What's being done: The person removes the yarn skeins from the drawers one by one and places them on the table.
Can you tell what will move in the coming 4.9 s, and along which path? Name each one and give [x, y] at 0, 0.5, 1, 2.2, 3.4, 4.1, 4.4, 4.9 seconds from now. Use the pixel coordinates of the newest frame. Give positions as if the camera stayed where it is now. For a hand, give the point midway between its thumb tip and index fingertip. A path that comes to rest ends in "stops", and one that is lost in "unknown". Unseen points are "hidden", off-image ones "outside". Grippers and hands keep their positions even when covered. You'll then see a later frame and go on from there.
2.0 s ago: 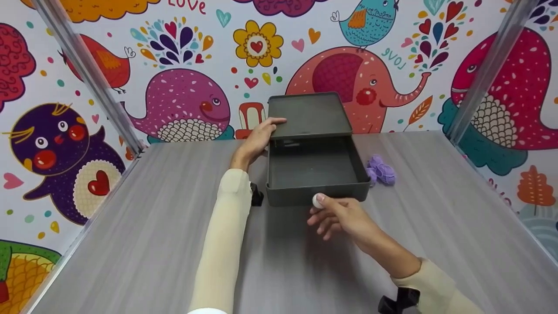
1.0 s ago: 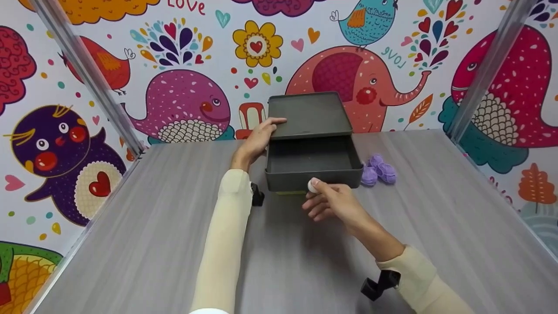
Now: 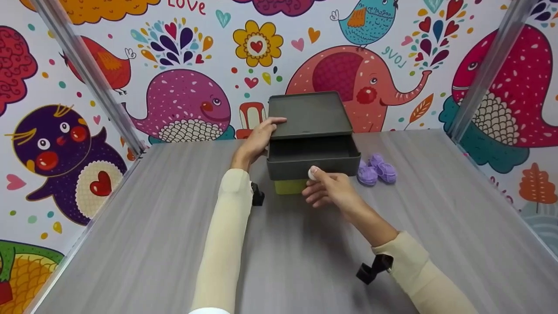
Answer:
dark gray drawer with white knob: [314, 162] [313, 159] [312, 157] [312, 149] [311, 146] stops
right hand: [308, 180] [307, 178] [308, 175] [306, 163] [306, 158] stops

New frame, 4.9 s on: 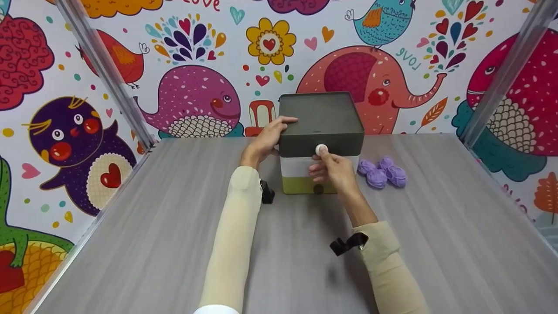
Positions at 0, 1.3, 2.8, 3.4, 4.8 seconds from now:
white drawer with green knob: [317, 167] [317, 167] [320, 169] [323, 179] [325, 192]
right hand: [317, 157] [320, 175] [317, 180] [320, 195] [323, 225]

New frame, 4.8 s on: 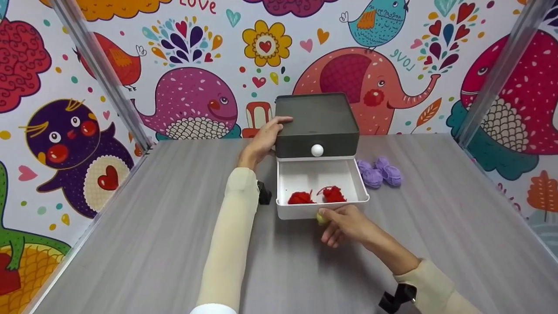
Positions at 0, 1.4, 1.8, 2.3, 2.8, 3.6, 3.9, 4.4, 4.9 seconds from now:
red yarn skein: [332, 194] [332, 194] [332, 194] [332, 194] [327, 205] [332, 190] [338, 181] [358, 162] [380, 156]
right hand: [319, 225] [326, 232] [325, 208] [324, 203] [322, 211] [328, 197] [334, 188] [355, 164] [380, 159]

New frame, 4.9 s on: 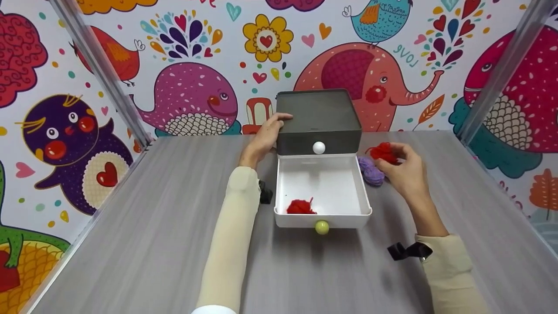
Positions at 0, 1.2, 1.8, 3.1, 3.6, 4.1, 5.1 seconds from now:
red yarn skein: [384, 154] [378, 187] [376, 193] stops
right hand: [382, 157] [375, 192] [373, 199] [369, 175] [360, 176] [347, 182] [307, 203]

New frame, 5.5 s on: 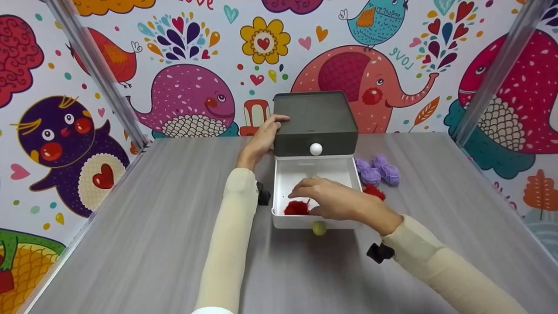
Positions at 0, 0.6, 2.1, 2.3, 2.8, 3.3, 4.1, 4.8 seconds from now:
red yarn skein: [297, 208] [297, 208] [306, 189] [312, 186] [327, 182] [354, 172] [388, 164] [396, 180]
right hand: [300, 211] [296, 215] [301, 196] [307, 192] [323, 189] [350, 177] [384, 167] [391, 184]

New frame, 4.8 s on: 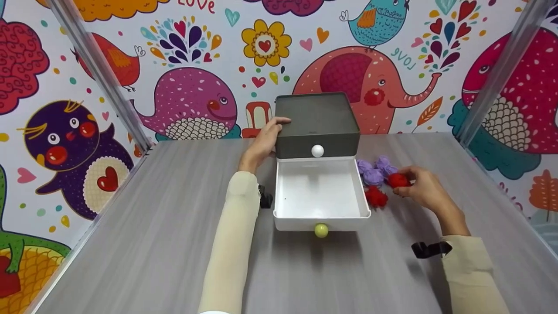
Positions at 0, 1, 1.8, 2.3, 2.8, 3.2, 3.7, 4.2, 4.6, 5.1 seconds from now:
red yarn skein: [398, 181] [397, 193] stops
right hand: [394, 186] [394, 196] [382, 180] [365, 182] [345, 203] [333, 222] [327, 236] [318, 236] [317, 236] [317, 223]

